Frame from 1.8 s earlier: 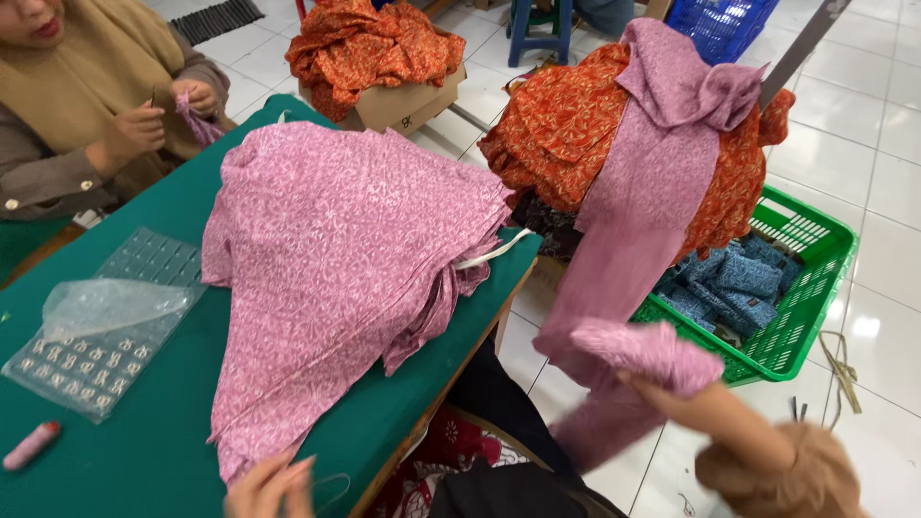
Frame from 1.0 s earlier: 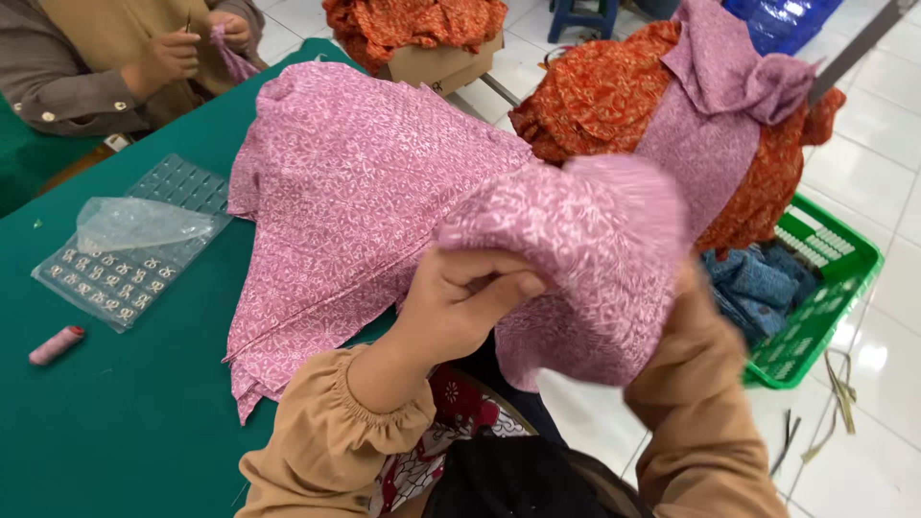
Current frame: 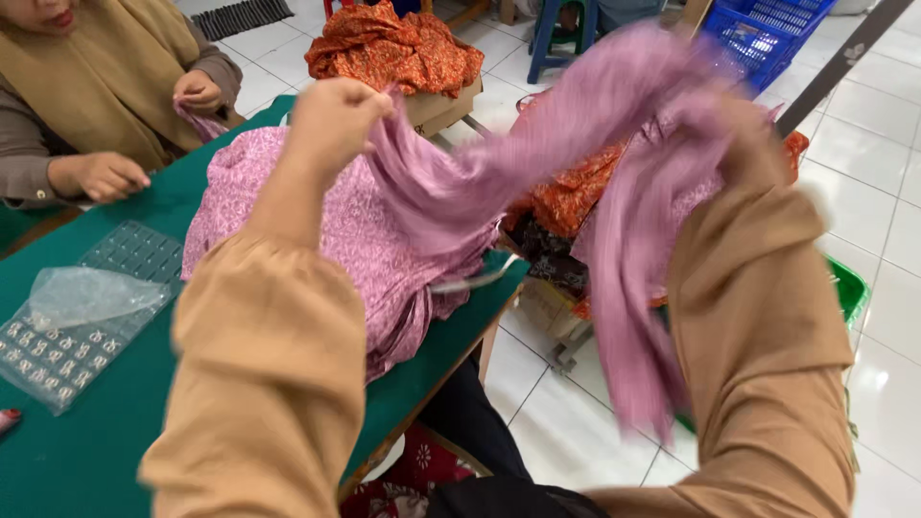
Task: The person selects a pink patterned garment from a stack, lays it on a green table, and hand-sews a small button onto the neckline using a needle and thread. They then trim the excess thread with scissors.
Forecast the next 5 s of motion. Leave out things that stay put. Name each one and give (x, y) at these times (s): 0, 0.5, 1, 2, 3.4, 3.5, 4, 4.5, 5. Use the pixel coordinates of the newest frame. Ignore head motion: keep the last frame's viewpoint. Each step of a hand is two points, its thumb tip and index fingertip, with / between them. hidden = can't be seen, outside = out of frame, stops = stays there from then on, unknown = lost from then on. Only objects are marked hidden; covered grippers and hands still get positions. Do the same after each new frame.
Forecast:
pink patterned garment: (590, 144) (669, 135) (677, 176) (242, 346) stops
pink patterned garment: (367, 252) (367, 252) (367, 252) (228, 261) (239, 331) (233, 353) (64, 377) (27, 433) outside
left hand: (390, 105)/(394, 110) (267, 393)/(278, 392) (145, 497)/(154, 493) (186, 511)/(186, 498) outside outside outside outside outside
right hand: (660, 112)/(641, 108) (722, 177)/(738, 175) (740, 182)/(820, 180) (414, 288)/(400, 253) (375, 311)/(345, 303) (390, 240)/(375, 231) (364, 103)/(358, 88) (308, 204)/(303, 188) (183, 314)/(169, 289)

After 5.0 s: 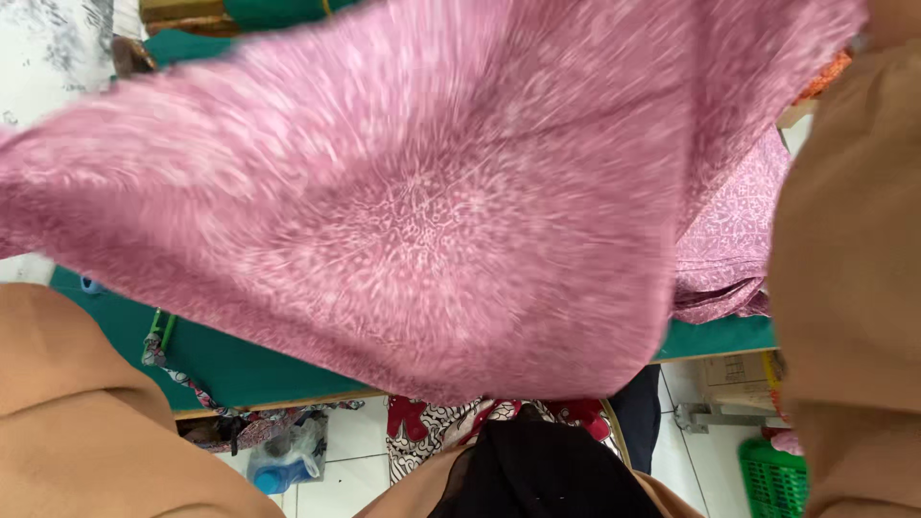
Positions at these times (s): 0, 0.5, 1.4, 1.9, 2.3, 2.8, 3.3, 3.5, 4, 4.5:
pink patterned garment: (432, 209) (410, 300) (423, 301) (412, 320) (411, 322) (393, 320) (412, 316) (397, 317) (387, 320) (396, 320)
pink thread spool: (365, 158) (365, 158) (365, 158) (365, 158) (365, 158) (365, 158) (365, 158) (366, 149) (86, 157) (271, 135)
left hand: (228, 168)/(235, 167) (89, 149)/(88, 150) (386, 196)/(389, 199) (373, 235)/(377, 238) (374, 233)/(376, 235) (308, 129)/(319, 131) (407, 113)/(411, 102) (368, 160)/(357, 142) (84, 147)/(93, 162) (271, 134)/(265, 140)
right hand: (577, 215)/(578, 188) (504, 171)/(508, 144) (505, 159)/(518, 165) (498, 225)/(485, 180) (513, 200)/(506, 183) (472, 224)/(459, 220) (463, 225)/(448, 218) (460, 224)/(446, 220) (467, 228)/(452, 221) (469, 228)/(456, 222)

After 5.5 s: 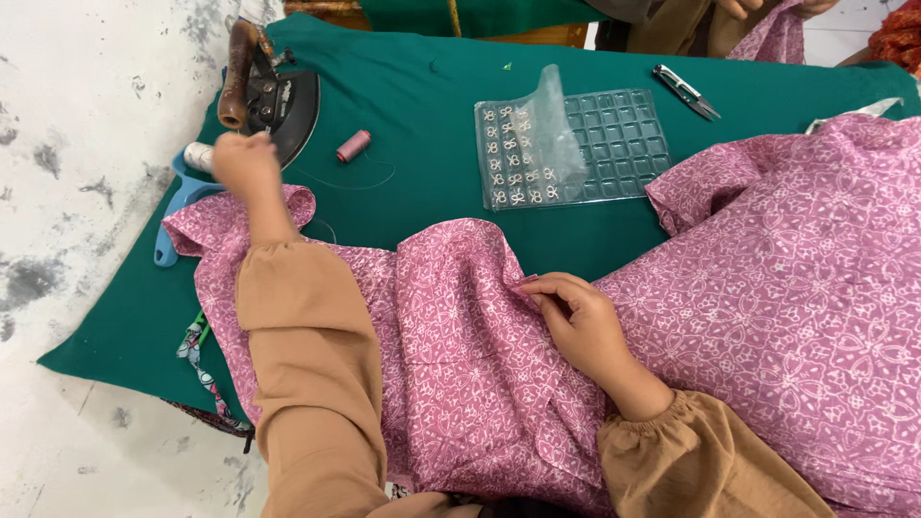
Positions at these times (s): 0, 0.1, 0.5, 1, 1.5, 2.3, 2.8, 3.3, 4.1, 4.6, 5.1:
pink patterned garment: (432, 353) (433, 352) (435, 350) (432, 351) (433, 350) (436, 352) (354, 331) (472, 366) (493, 362) (485, 357) (487, 355)
clear plastic button tray: (573, 148) (573, 148) (573, 148) (573, 148) (573, 148) (573, 148) (573, 148) (573, 148) (574, 153) (569, 155) (594, 156)
clear plastic sleeve: (544, 140) (544, 140) (544, 140) (544, 140) (544, 140) (544, 140) (594, 145) (553, 135) (475, 147) (472, 149) (499, 145)
left hand: (261, 129)/(256, 147) (288, 123)/(286, 136) (286, 119)/(281, 120) (285, 126)/(274, 142) (416, 187)/(431, 181) (460, 204)/(448, 205) (663, 173)/(686, 162) (497, 140)/(502, 137) (548, 162)/(541, 165) (532, 210)/(507, 153) (512, 136)/(502, 130)
right hand: (539, 299)/(525, 288) (540, 298)/(526, 287) (538, 301)/(523, 290) (537, 302)/(522, 292) (538, 301)/(523, 290) (534, 305)/(519, 293) (517, 316)/(511, 294) (555, 283)/(540, 265) (602, 226)/(601, 200) (601, 227)/(606, 198) (602, 222)/(611, 208)

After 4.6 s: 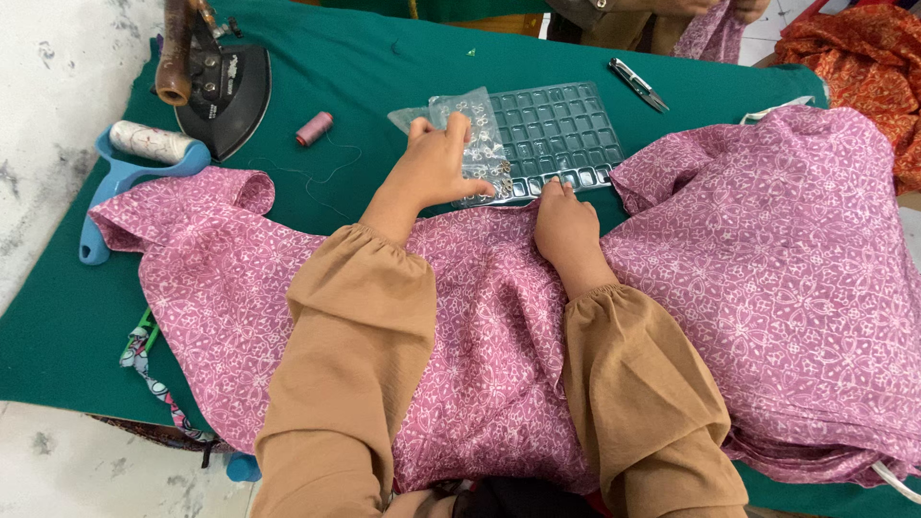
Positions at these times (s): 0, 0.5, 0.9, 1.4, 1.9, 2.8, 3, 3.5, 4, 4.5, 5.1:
pink patterned garment: (446, 345) (449, 343) (438, 340) (454, 343) (455, 341) (411, 313) (398, 314) (400, 316) (392, 314) stops
clear plastic button tray: (527, 144) (549, 145) (540, 141) (544, 142) (536, 152) stops
clear plastic sleeve: (453, 129) (478, 127) (453, 142) stops
left hand: (491, 198)/(465, 141) (470, 125)/(459, 118) (382, 121)/(392, 103) (505, 181)/(502, 169) (497, 185)/(482, 171) (525, 284)/(541, 252) (502, 298)/(514, 283) (506, 314)/(516, 299) (501, 303)/(513, 289) (503, 304)/(512, 291) (508, 305)/(516, 283)
right hand: (552, 215)/(556, 187) (554, 210)/(561, 197) (547, 211)/(546, 200) (543, 212)/(540, 201) (538, 212)/(538, 201) (514, 290)/(500, 279) (520, 295)/(507, 289) (539, 286)/(525, 300) (538, 288)/(520, 293) (531, 299)/(512, 285) (529, 311)/(514, 293)

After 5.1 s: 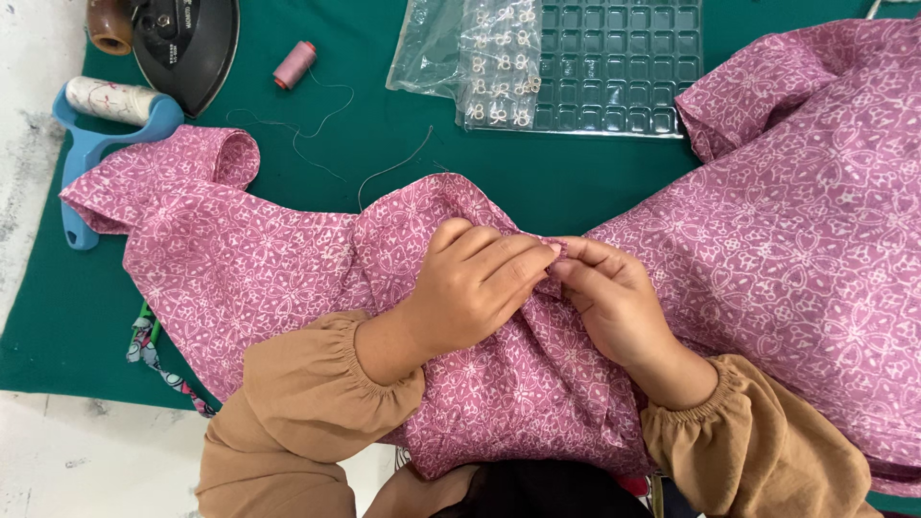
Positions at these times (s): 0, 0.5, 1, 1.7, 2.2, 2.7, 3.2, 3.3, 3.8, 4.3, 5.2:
pink patterned garment: (400, 288) (403, 287) (399, 287) (399, 286) (426, 321) (422, 314) (416, 320) (414, 323) (418, 331) (420, 330) (425, 340)
small metal button: hidden hidden hidden hidden (547, 246) (539, 238) (535, 282) (538, 283) (537, 285) (538, 283) (545, 265)
sewing needle with thread: hidden hidden hidden hidden hidden hidden hidden (503, 229) (520, 259) (520, 257) hidden
left hand: (539, 271)/(551, 247) (553, 279)/(557, 244) (542, 266)/(556, 239) (539, 268)/(555, 243) (483, 200)/(487, 193) (424, 113)/(418, 115) (474, 212)/(488, 218) (477, 217)/(492, 226) (500, 243)/(514, 254) (495, 241)/(510, 252) (523, 278)/(527, 268)
right hand: (566, 267)/(548, 246) (560, 263)/(546, 249) (574, 255)/(550, 242) (563, 264)/(546, 247) (555, 249)/(544, 231) (544, 244)/(536, 227) (539, 286)/(530, 268) (544, 290)/(534, 269) (544, 293)/(534, 272) (544, 291)/(536, 270) (550, 270)/(539, 252)

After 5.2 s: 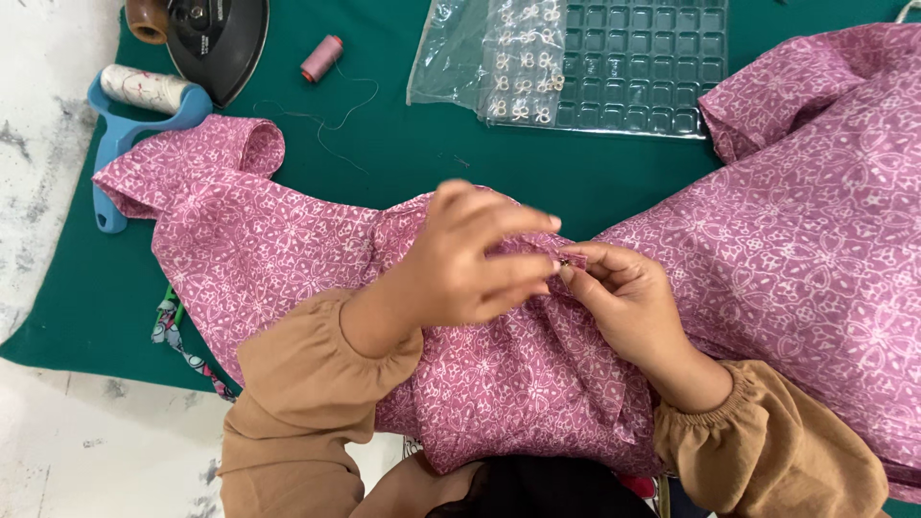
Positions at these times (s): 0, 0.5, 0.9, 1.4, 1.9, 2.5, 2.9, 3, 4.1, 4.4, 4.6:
pink patterned garment: (439, 338) (445, 346) (433, 289) (415, 303) (396, 284) (419, 288) stops
small metal button: (563, 266) (566, 260) (587, 209) (592, 208) (589, 217) (585, 257) (587, 262) stops
left hand: (543, 279)/(548, 268) (559, 293)/(566, 294) (439, 384)/(458, 392) outside (531, 305)/(541, 299) (560, 282)/(572, 269) (561, 284)/(572, 273) (560, 284)/(570, 273) (570, 280)/(571, 272) (571, 283)/(551, 270) (574, 285)/(541, 272)
right hand: (568, 272)/(557, 253) (574, 271)/(561, 252) (589, 216)/(585, 198) (596, 215)/(593, 197) (593, 224)/(589, 205) (596, 261)/(588, 240) (598, 266)/(591, 247) (597, 267)/(590, 248) (598, 267)/(591, 249) stops

